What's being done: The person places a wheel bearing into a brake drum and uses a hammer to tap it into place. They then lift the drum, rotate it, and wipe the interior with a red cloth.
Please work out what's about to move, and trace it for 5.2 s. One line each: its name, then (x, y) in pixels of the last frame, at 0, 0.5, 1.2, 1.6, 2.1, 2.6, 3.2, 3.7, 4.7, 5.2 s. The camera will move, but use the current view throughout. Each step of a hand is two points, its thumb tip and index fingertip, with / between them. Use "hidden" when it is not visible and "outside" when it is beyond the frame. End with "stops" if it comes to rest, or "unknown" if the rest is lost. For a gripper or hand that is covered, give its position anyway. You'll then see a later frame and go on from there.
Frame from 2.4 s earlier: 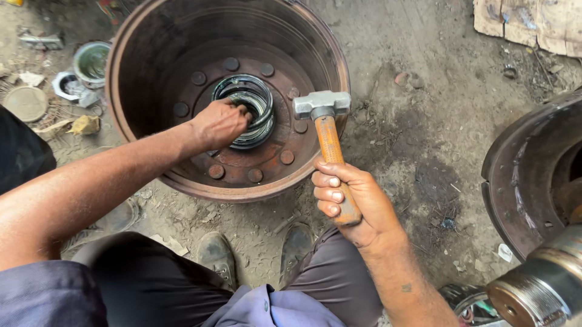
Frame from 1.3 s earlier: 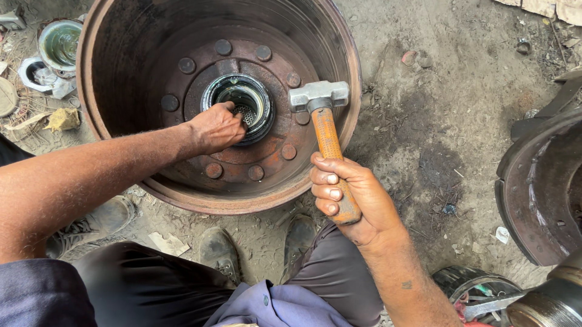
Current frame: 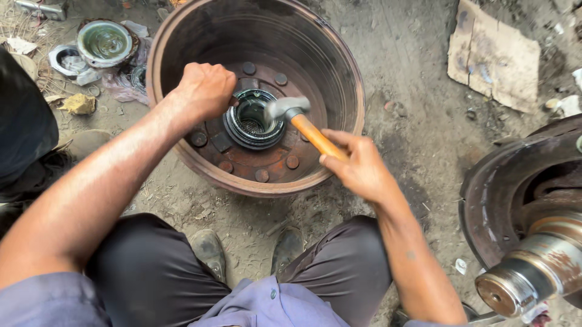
hammer with orange wooden handle: (309, 131) (287, 131) (290, 119) (295, 76) (294, 72) (302, 64) (300, 78) (299, 96) (263, 46) (243, 62)
left hand: (235, 104)/(220, 94) (219, 113)/(211, 116) (234, 113)/(235, 114) (243, 107)/(244, 103) (260, 122)/(244, 92) (259, 148)/(253, 96) (259, 148)/(254, 94) (261, 147)/(255, 93) (208, 102)/(206, 103) (200, 75)/(201, 67)
right hand: (320, 156)/(321, 127) (301, 132)/(300, 116) (302, 103)/(305, 92) (300, 65)/(310, 48) (299, 56)/(311, 43) (307, 51)/(318, 32) (305, 61)/(312, 43) (304, 81)/(310, 63) (275, 32)/(278, 10) (250, 50)/(251, 27)

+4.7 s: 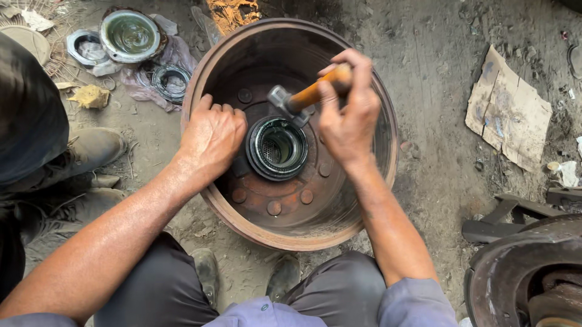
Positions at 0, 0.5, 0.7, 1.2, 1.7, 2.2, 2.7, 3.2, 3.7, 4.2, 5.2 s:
hammer with orange wooden handle: (307, 96) (283, 111) (273, 122) (322, 107) (338, 127) (339, 152) (319, 162) (301, 161) (289, 116) (325, 103) (295, 109)
left hand: (230, 130)/(228, 130) (232, 109)/(234, 100) (228, 107)/(231, 97) (234, 111)/(235, 97) (235, 108)/(234, 102) (232, 108)/(228, 104) (230, 109)/(229, 102) (230, 109)/(230, 100) (231, 114)/(234, 85) (232, 114)/(235, 92) (232, 118)/(234, 103)
right hand: (323, 83)/(334, 66) (293, 98)/(303, 80) (275, 105)/(279, 87) (335, 84)/(346, 68) (350, 105)/(363, 89) (351, 140)/(363, 126) (326, 154)/(333, 139) (312, 148)/(320, 132) (299, 95)/(305, 79) (352, 46)/(352, 68) (312, 51)/(316, 70)

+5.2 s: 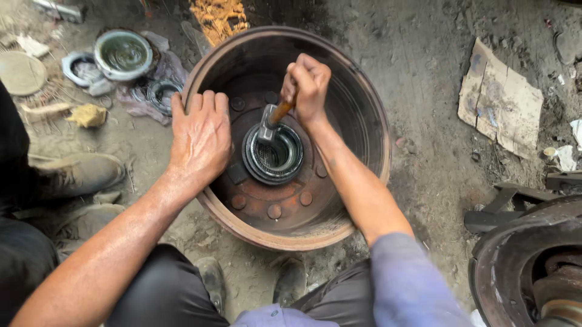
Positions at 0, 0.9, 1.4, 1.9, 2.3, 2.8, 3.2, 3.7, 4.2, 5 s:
hammer with orange wooden handle: (280, 112) (265, 139) (291, 165) (325, 144) (326, 98) (314, 86) (278, 116) (283, 143) (310, 156) (343, 109)
right hand: (291, 55)/(296, 74) (268, 87)/(279, 110) (301, 120)/(308, 141) (343, 92)/(343, 113) (355, 38)/(352, 67) (363, 24)/(353, 58) (302, 59)/(301, 86) (298, 92)/(298, 116) (333, 106)/(330, 129) (403, 51)/(383, 78)

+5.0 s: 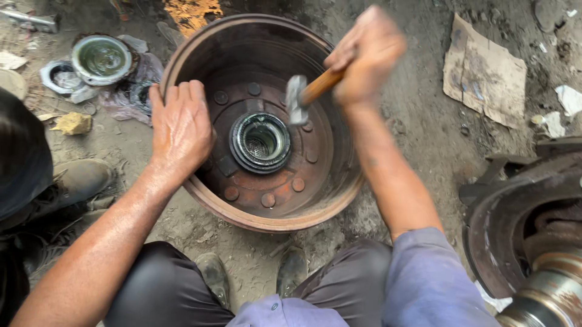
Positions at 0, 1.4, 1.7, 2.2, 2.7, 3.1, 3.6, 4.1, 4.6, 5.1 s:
hammer with orange wooden handle: (318, 87) (258, 107) (252, 128) (283, 152) (336, 111) (323, 106) (300, 100) (246, 107) (239, 118) (251, 145)
left hand: (201, 113)/(200, 96) (199, 111)/(197, 91) (196, 109)/(194, 90) (200, 111)/(197, 89) (199, 114)/(199, 94) (199, 112)/(198, 93) (201, 115)/(200, 94) (198, 110)/(191, 77) (199, 111)/(192, 78) (197, 111)/(194, 86)
right hand: (369, 22)/(353, 52) (277, 48)/(272, 77) (267, 68)/(263, 94) (295, 98)/(292, 118) (382, 52)/(368, 89) (356, 44)/(352, 75) (320, 37)/(318, 64) (239, 51)/(242, 78) (240, 57)/(243, 85) (250, 96)/(253, 125)

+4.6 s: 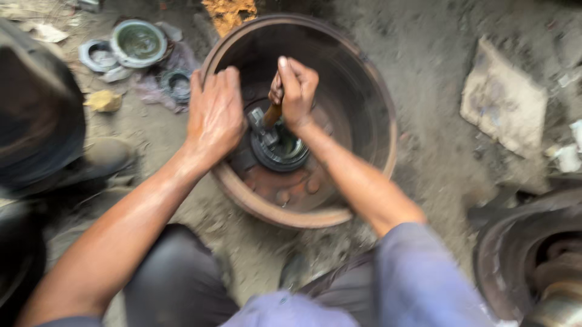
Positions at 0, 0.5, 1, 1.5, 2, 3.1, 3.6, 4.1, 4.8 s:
hammer with orange wooden handle: (272, 114) (282, 141) (325, 148) (358, 118) (366, 93) (308, 79) (292, 107) (311, 134) (318, 158)
left hand: (236, 103)/(234, 72) (233, 103)/(234, 80) (233, 103)/(233, 89) (233, 106)/(233, 88) (234, 108)/(235, 88) (233, 100)/(235, 85) (234, 104)/(235, 78) (235, 104)/(235, 79) (233, 102)/(233, 86)
right hand: (282, 57)/(281, 84) (288, 95)/(286, 123) (350, 100)/(341, 124) (411, 71)/(388, 93) (424, 38)/(399, 63) (348, 8)/(335, 41) (333, 48)/(322, 77) (353, 81)/(340, 110) (335, 105)/(330, 129)

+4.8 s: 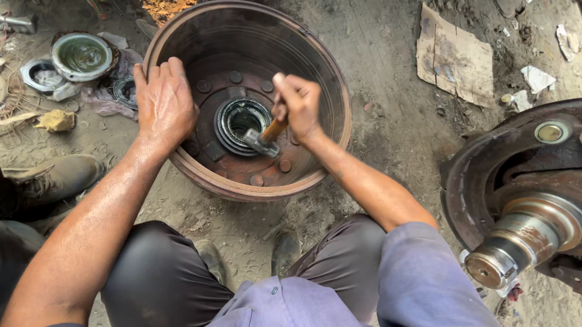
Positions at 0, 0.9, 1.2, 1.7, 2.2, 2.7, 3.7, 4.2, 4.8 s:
hammer with orange wooden handle: (273, 130) (294, 90) (289, 85) (275, 77) (243, 76) (228, 86) (224, 117) (248, 124) (261, 132)
left hand: (182, 92)/(178, 76) (183, 95)/(181, 77) (186, 93)/(181, 76) (185, 94)/(181, 74) (185, 92)/(180, 69) (177, 81)/(173, 54) (173, 85)/(172, 59) (178, 87)/(177, 61) (175, 86)/(177, 65)
right hand: (277, 75)/(279, 100) (324, 28)/(317, 55) (321, 14)/(311, 43) (294, 7)/(289, 35) (235, 4)/(238, 31) (219, 21)/(224, 50) (203, 64)/(215, 90) (239, 70)/(248, 95) (254, 109)/(260, 109)

